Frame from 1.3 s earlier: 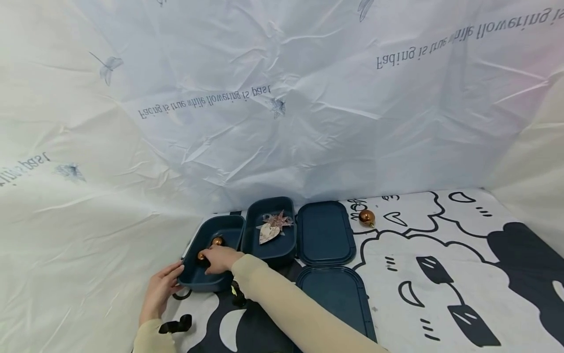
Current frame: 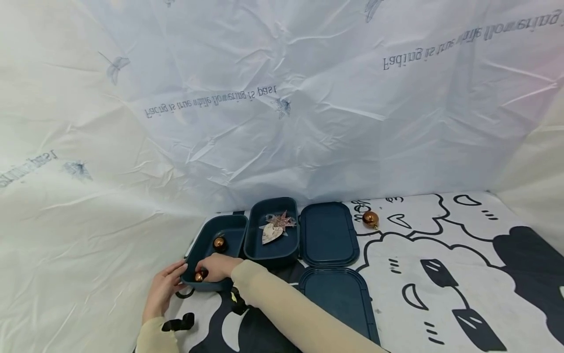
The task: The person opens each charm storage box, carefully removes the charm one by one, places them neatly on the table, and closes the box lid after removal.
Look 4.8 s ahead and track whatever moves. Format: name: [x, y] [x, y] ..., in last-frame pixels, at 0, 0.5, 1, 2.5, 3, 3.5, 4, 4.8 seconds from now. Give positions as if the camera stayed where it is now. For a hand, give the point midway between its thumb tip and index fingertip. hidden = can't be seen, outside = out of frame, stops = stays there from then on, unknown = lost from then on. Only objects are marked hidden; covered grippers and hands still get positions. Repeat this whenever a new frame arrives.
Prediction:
shiny copper ball ornament: [200, 275] [200, 261] [224, 233] [341, 199] [378, 196] [401, 207] [397, 218] [397, 218]
right hand: [197, 281] [199, 263] [226, 232] [348, 198] [385, 195] [408, 208] [407, 219] [406, 214]

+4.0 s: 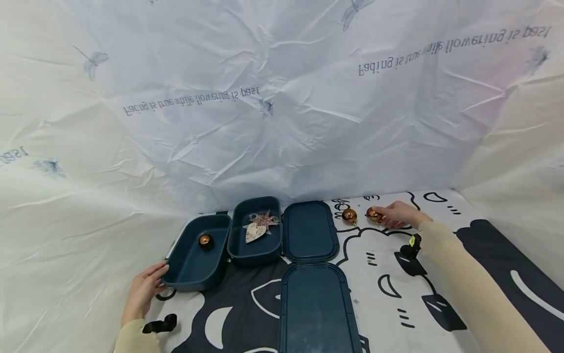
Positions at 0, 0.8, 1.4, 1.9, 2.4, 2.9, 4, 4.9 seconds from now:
right hand: [382, 215] [382, 210] [381, 211] [382, 210] [381, 201] [359, 184] [239, 187] [209, 229]

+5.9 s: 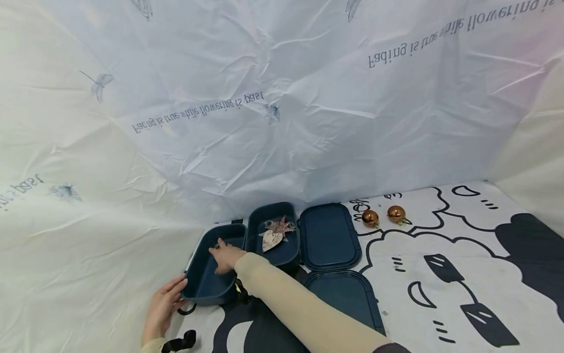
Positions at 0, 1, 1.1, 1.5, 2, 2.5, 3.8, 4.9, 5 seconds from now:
shiny copper ball ornament: hidden [212, 258] [213, 254] [227, 228] [260, 205] [302, 191] [409, 171] [441, 201] [440, 204]
right hand: [210, 264] [208, 261] [209, 256] [223, 229] [257, 206] [301, 190] [412, 168] [444, 196] [445, 198]

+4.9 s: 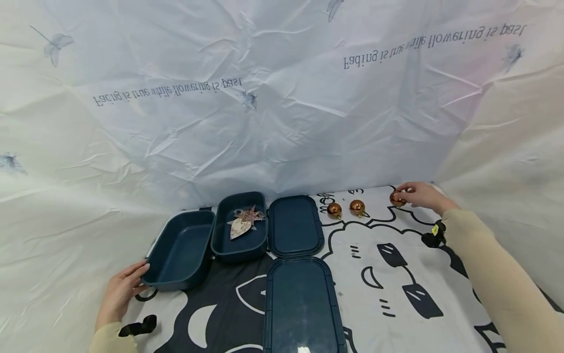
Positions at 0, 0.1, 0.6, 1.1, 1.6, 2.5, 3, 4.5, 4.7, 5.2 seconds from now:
shiny copper ball ornament: [397, 198] [396, 201] [392, 204] [383, 205] stops
left hand: [146, 263] [145, 263] [145, 264] [145, 264] [146, 264] [145, 264] [145, 259] [164, 242] [179, 240] [209, 245]
right hand: [400, 193] [400, 195] [398, 199] [388, 198] [388, 197] [385, 195] [385, 196] [392, 196] stops

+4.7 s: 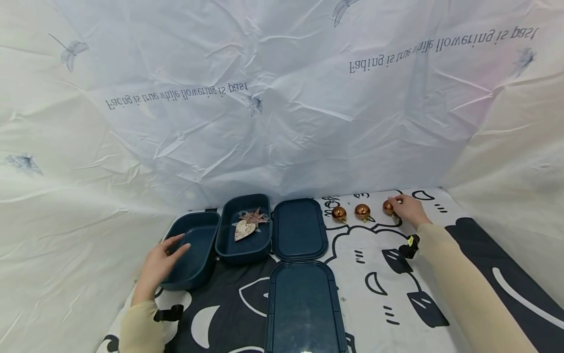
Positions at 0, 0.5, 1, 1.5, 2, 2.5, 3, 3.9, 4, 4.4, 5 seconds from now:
left hand: [185, 241] [214, 246] [222, 250] stops

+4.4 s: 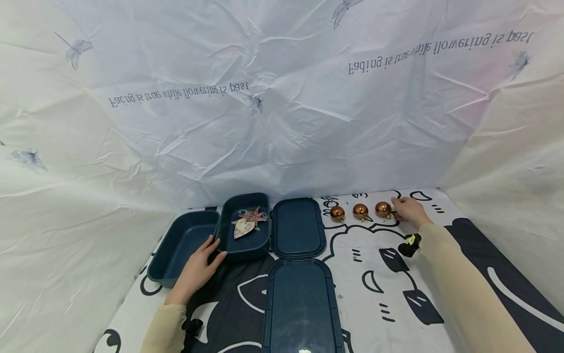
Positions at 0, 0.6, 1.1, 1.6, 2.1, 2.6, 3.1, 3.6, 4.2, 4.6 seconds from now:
right hand: [402, 202] [401, 198] [385, 182] [337, 172] [288, 177] [258, 194] [246, 216] [247, 227] [242, 228] [239, 230]

